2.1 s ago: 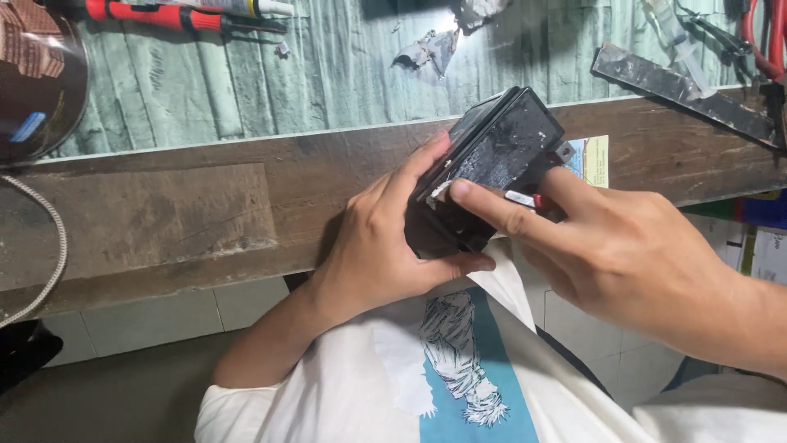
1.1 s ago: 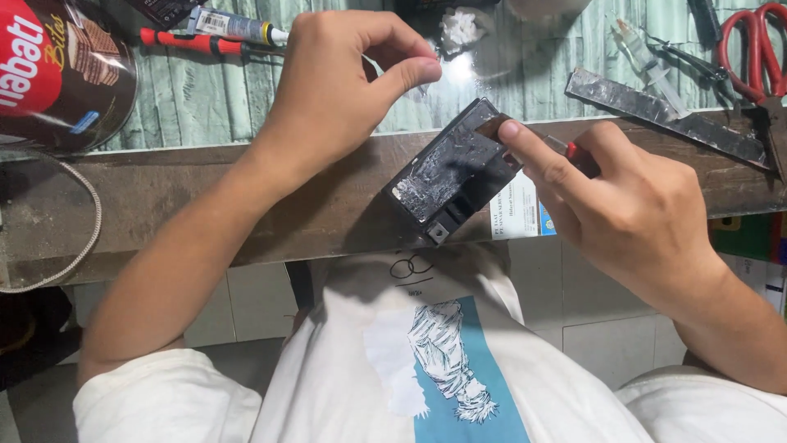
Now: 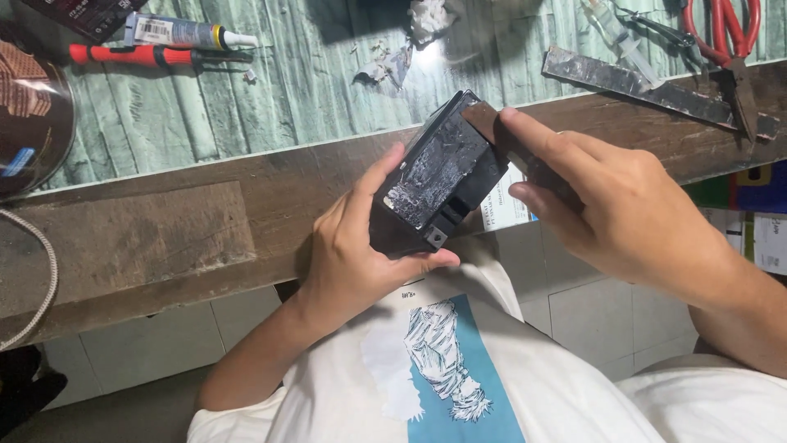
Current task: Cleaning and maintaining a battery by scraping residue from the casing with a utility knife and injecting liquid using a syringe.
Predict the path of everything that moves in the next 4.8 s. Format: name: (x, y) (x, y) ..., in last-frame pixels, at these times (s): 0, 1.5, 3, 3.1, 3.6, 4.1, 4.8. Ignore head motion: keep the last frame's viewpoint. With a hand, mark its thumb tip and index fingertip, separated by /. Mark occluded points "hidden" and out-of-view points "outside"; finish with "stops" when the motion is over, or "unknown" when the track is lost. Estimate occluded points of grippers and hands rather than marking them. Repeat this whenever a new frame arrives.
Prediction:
small black battery: (440, 176) (442, 177) (430, 220) (431, 220) (432, 220) (429, 220) (424, 219)
red and black utility knife: (544, 172) (510, 229) (523, 209) (513, 205) (507, 203) (501, 202) (490, 206)
left hand: (456, 268)/(396, 154) (459, 266)/(384, 164) (400, 259)/(364, 159) (400, 262)/(365, 159) (396, 253)/(367, 158) stops
right hand: (524, 193)/(514, 115) (509, 256)/(474, 183) (528, 245)/(452, 213) (520, 243)/(444, 210) (520, 246)/(437, 209) (512, 244)/(431, 210) (504, 245)/(419, 212)

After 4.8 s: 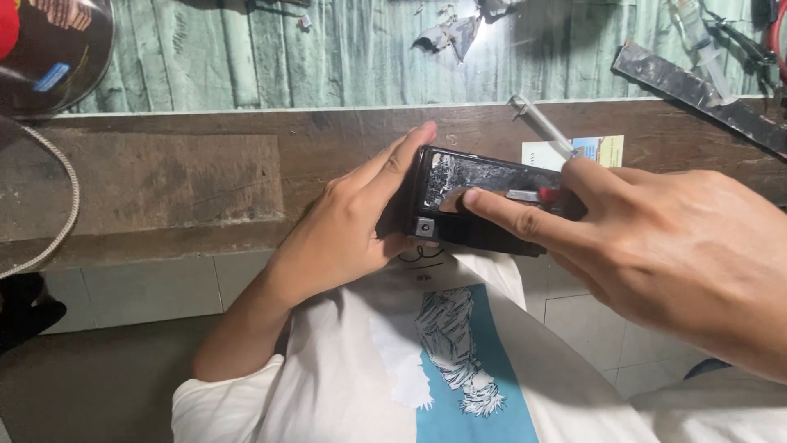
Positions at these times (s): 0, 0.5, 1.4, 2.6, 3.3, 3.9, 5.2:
small black battery: (482, 199) (486, 200) (484, 204) (485, 202) (498, 192) (503, 174) (509, 172)
red and black utility knife: (556, 197) (574, 192) (561, 178) (558, 182) (572, 219) (569, 215) (671, 108)
left hand: (437, 231)/(429, 124) (441, 234)/(431, 123) (431, 231)/(432, 126) (441, 231)/(439, 130) (473, 251)/(431, 167) (411, 197)/(430, 163) (469, 181)/(488, 141)
right hand: (561, 241)/(476, 191) (569, 236)/(496, 182) (554, 227)/(485, 171) (570, 229)/(478, 172) (591, 260)/(495, 210) (572, 260)/(494, 191) (673, 125)/(690, 57)

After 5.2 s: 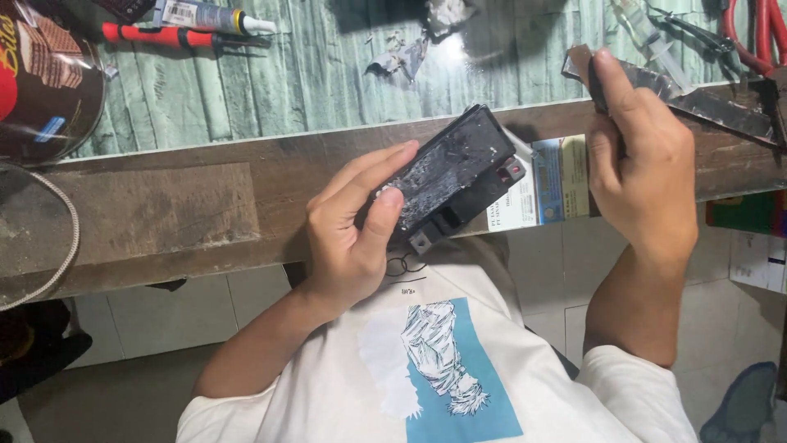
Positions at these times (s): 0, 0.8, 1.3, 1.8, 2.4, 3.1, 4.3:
red and black utility knife: (609, 105) (590, 121) (583, 118) stops
clear syringe with needle: (652, 43) (652, 43) (652, 43) (671, 83) (550, 173) (528, 193) (517, 194)
left hand: (392, 190)/(411, 153) (419, 13)/(402, 35) (389, 97)/(370, 97) (369, 83)/(366, 107) (382, 92)/(369, 119) (382, 84)/(370, 116) (384, 84)/(371, 115)
right hand: (609, 120)/(604, 57) (575, 115)/(597, 87) (675, 54)/(700, 42) (673, 81)/(678, 70) (560, 177)/(573, 152) (516, 197)/(567, 199) (520, 205)/(545, 192)

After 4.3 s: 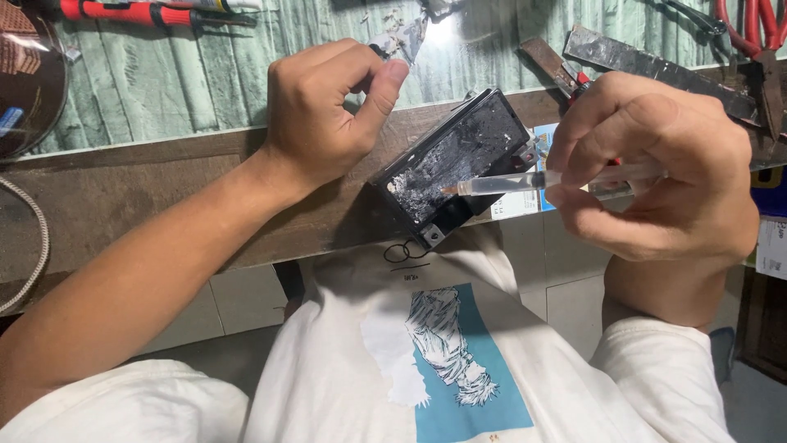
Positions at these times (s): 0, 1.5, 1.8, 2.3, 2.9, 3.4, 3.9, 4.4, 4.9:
clear syringe with needle: (541, 181) (627, 145) (639, 157) (595, 200) (598, 186) (623, 174) (640, 142) (554, 185) (546, 192)
right hand: (545, 193)/(577, 179) (622, 150)/(681, 134) (639, 160)/(693, 143) (599, 223)/(631, 203) (602, 202)/(635, 188) (637, 185)/(673, 173) (636, 148)/(679, 136) (556, 182)/(576, 196) (552, 183)/(564, 202)

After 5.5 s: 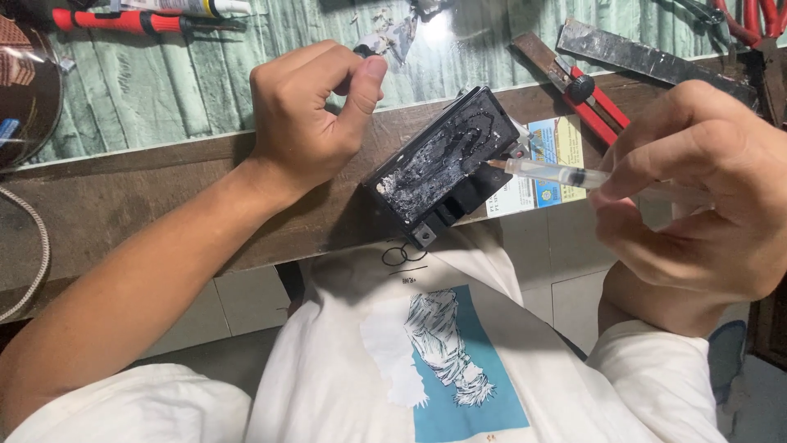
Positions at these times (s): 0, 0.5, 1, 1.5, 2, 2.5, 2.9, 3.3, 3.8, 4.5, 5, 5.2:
small black battery: (445, 166) (445, 166) (445, 166) (445, 166) (432, 191) (439, 193) (439, 193) (439, 193) (439, 193) (439, 193) (433, 201) (433, 201)
red and black utility knife: (584, 95) (584, 95) (584, 95) (584, 95) (641, 97) (609, 147) (599, 163) (599, 164) (599, 170) (585, 187) (554, 187) (550, 185)
clear syringe with needle: (584, 178) (660, 62) (655, 41) (632, 57) stops
left hand: (377, 62)/(366, 100) (298, 32)/(323, 79) (307, 50)/(324, 93) (457, 279)/(374, 138) (414, 246)/(381, 160) (417, 320)/(389, 193) (513, 325)/(497, 164) (482, 330)/(425, 155) (510, 319)/(474, 145) (400, 312)/(381, 189) (404, 263)/(360, 161) (405, 263)/(361, 161)
right hand: (597, 189)/(615, 181) (665, 68)/(714, 78) (657, 55)/(673, 58) (567, 108)/(603, 68) (649, 117)/(656, 60) (619, 156)/(589, 105) (600, 166)/(578, 125) (599, 172)/(576, 125) (604, 173)/(577, 129) (583, 224)/(529, 184) (555, 207)/(478, 187) (555, 206)/(471, 190)

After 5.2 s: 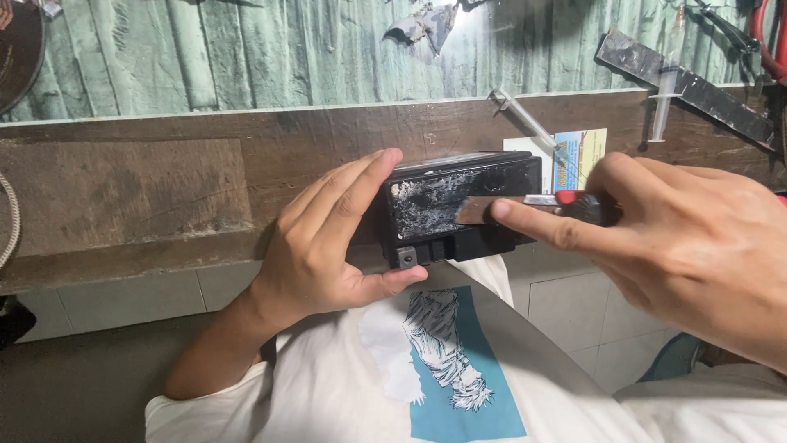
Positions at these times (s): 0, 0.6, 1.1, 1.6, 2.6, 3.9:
red and black utility knife: (582, 203) (592, 209) (579, 209) (571, 206) (755, 156) (602, 201)
left hand: (428, 275)/(390, 159) (429, 275)/(386, 160) (429, 243)/(391, 160) (429, 259)/(386, 162) (429, 225)/(396, 155) (439, 242)/(399, 160)
right hand: (584, 225)/(500, 200) (628, 211)/(513, 206) (621, 215)/(497, 208) (593, 202)/(487, 210) (732, 205)/(718, 158) (592, 228)/(528, 197)

